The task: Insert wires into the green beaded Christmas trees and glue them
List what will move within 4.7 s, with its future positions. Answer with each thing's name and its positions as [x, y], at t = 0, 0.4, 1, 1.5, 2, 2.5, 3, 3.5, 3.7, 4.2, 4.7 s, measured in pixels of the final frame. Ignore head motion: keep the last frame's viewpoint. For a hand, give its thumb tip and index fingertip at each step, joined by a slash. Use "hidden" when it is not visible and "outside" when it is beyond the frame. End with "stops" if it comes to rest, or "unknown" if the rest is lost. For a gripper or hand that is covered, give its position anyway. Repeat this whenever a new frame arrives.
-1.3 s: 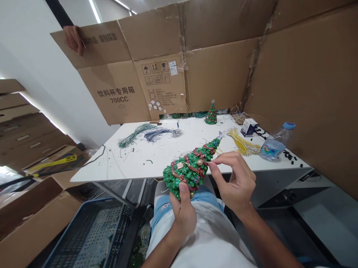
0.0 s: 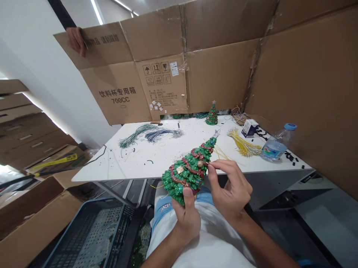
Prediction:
green Christmas tree with red garland: [189, 172] [186, 177] [185, 179] [185, 174] [196, 172] [204, 173] [217, 172] [218, 169] [215, 173] [212, 180] [214, 176]
left hand: [183, 186]/[180, 174] [186, 196]/[180, 195] [191, 201]/[181, 200] [183, 189]/[180, 183] [177, 182]/[180, 177] [183, 182]/[188, 170] [192, 180]/[213, 174] [204, 195]/[207, 190] [213, 199]/[208, 185] [209, 194]/[210, 178] [206, 192]/[206, 169]
right hand: [212, 168]/[209, 168] [213, 172]/[211, 173] [212, 173]/[211, 174] [210, 168]/[208, 170] [216, 166]/[198, 150] [223, 170]/[212, 153] [238, 162]/[221, 155] [236, 149]/[219, 152] [230, 150]/[215, 153] [230, 159]/[216, 154] [236, 161]/[221, 154]

